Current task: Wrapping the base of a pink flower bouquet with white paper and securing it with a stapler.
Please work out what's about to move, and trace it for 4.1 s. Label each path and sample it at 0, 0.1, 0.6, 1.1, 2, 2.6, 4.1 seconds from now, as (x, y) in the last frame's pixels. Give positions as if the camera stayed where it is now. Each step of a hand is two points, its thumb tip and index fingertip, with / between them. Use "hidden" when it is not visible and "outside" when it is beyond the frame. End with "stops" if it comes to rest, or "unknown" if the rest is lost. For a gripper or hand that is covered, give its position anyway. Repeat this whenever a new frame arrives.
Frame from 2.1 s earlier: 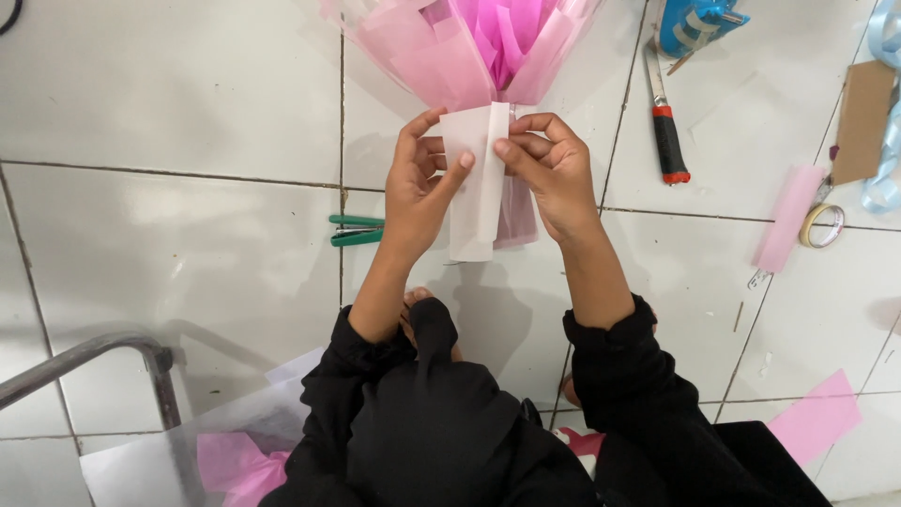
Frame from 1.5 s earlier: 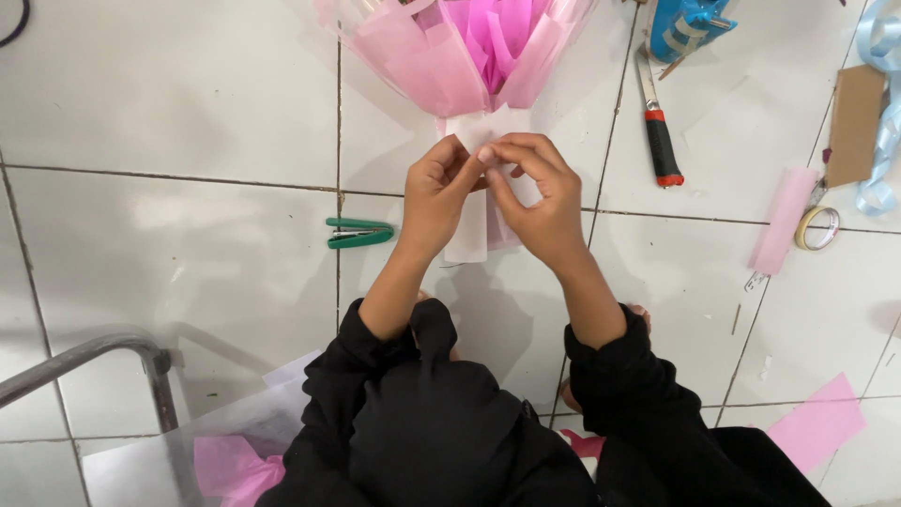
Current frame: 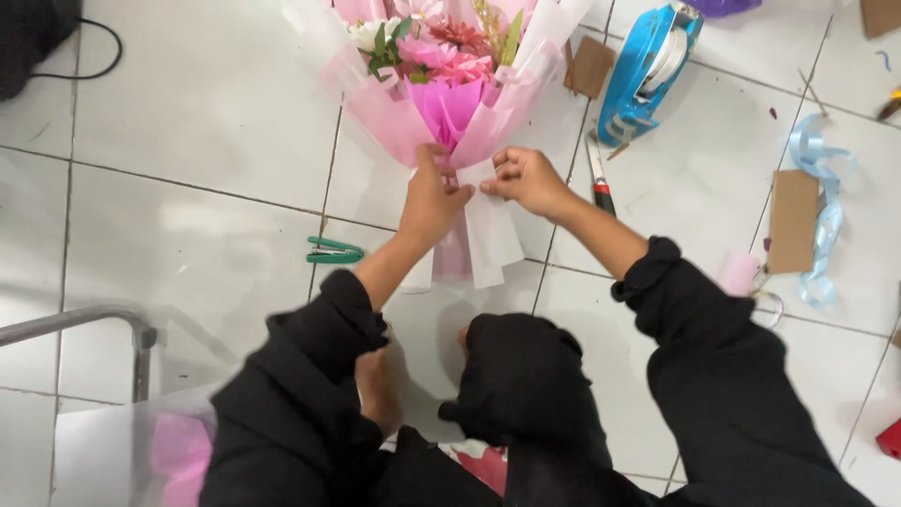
left hand: (467, 189)/(444, 154) (456, 192)/(452, 168) (473, 208)/(466, 180) (461, 205)/(460, 180) (476, 209)/(470, 182) (472, 207)/(472, 174) (458, 200)/(458, 180)
right hand: (485, 190)/(490, 171) (484, 196)/(491, 178) (471, 186)/(471, 169) (484, 175)/(481, 167) (488, 181)/(494, 172) (492, 175)/(494, 172) (477, 172)/(480, 167)

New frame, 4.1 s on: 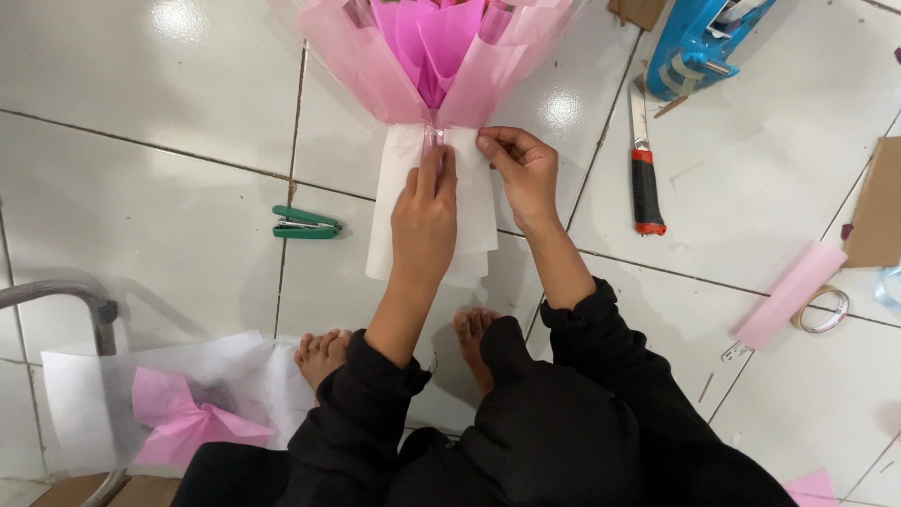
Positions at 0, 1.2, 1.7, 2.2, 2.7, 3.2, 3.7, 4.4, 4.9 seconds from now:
left hand: (448, 177)/(448, 151) (446, 168)/(450, 146) (469, 196)/(467, 150) (467, 186)/(467, 150) (475, 193)/(470, 156) (467, 194)/(461, 146) (467, 183)/(465, 146) (462, 199)/(456, 160) (455, 204)/(455, 165)
right hand: (476, 140)/(481, 132) (481, 130)/(485, 125) (480, 162)/(482, 134) (489, 152)/(492, 144) (497, 145)/(500, 140) (487, 156)/(503, 135) (489, 150)/(496, 127) (469, 145)/(495, 127) (480, 143)/(486, 133)

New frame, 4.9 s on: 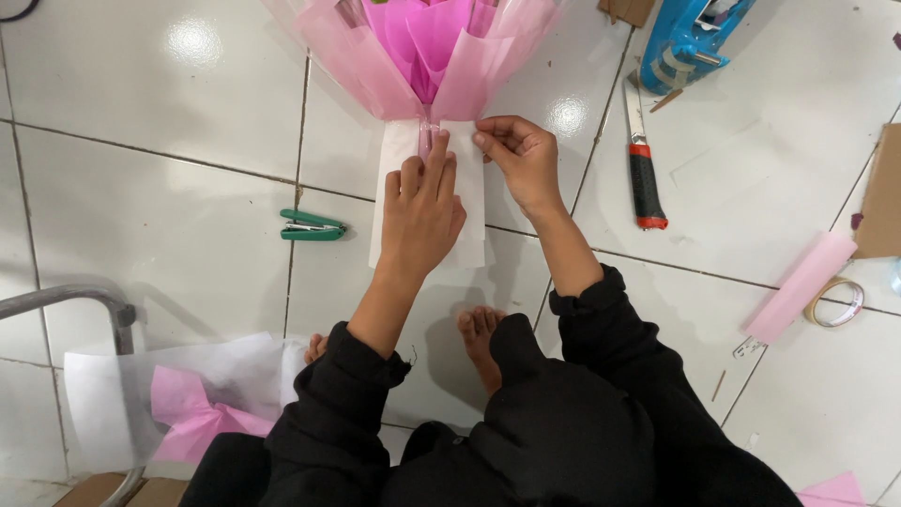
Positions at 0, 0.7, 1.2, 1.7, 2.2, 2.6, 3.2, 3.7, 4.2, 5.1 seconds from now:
left hand: (450, 196)/(448, 158) (449, 181)/(462, 136) (453, 163)/(467, 136) (456, 170)/(467, 139) (457, 162)/(468, 138) (462, 159)/(469, 140) (465, 162)/(469, 136) (477, 202)/(473, 139) (483, 187)/(455, 147) (423, 179)/(439, 159)
right hand: (472, 136)/(478, 126) (475, 127)/(500, 119) (493, 127)/(490, 138) (474, 132)/(475, 144) (482, 140)/(486, 157) (483, 170)/(485, 183) (479, 203)/(476, 210) (486, 233)/(484, 235) (506, 166)/(469, 127) (485, 155)/(468, 126)

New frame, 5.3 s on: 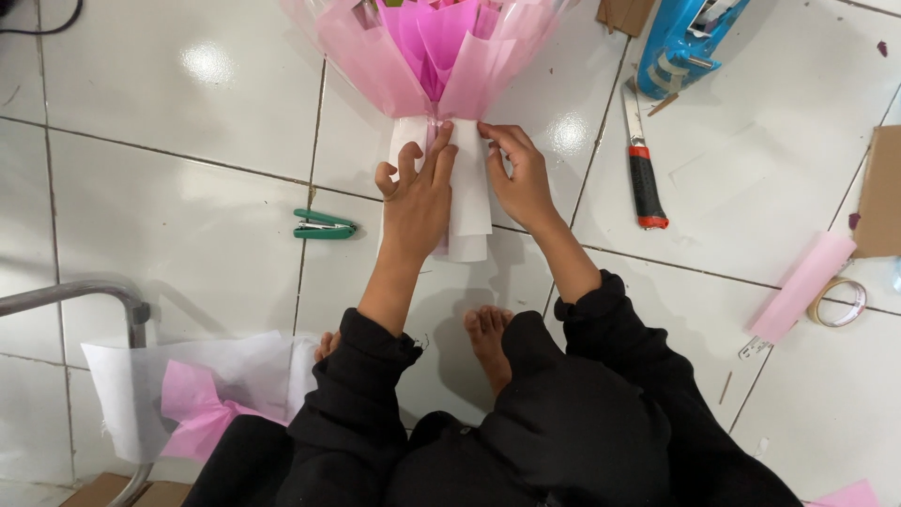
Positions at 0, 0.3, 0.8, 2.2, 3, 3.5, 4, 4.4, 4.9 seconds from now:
piece of clear tape: hidden hidden hidden hidden (696, 72) (646, 92) (473, 118) stops
left hand: (430, 176)/(449, 158) (462, 156)/(447, 159) (488, 173)/(481, 139) (489, 167)/(484, 132) (486, 171)/(486, 134) (482, 171)/(478, 136) stops
right hand: (494, 150)/(475, 124) (493, 143)/(477, 123) (493, 148)/(480, 124) (705, 59)/(731, 57) (697, 78)/(699, 62) (630, 124)/(664, 57) (476, 130)/(475, 87) (478, 128)/(475, 85) (470, 128)/(488, 80)

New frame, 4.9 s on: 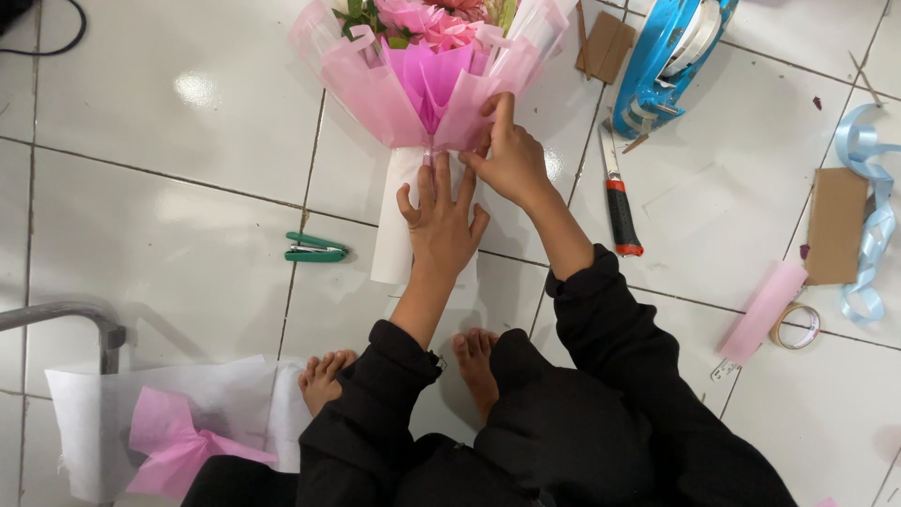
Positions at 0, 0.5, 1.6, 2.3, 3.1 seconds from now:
left hand: (474, 202)/(471, 166) (473, 203)/(470, 167) (470, 195)/(458, 159) (464, 188)/(455, 155) (481, 193)/(471, 159)
right hand: (464, 158)/(482, 115) (475, 144)/(495, 144) (486, 158)/(488, 161) (468, 152)/(474, 160) (644, 132)/(643, 135)

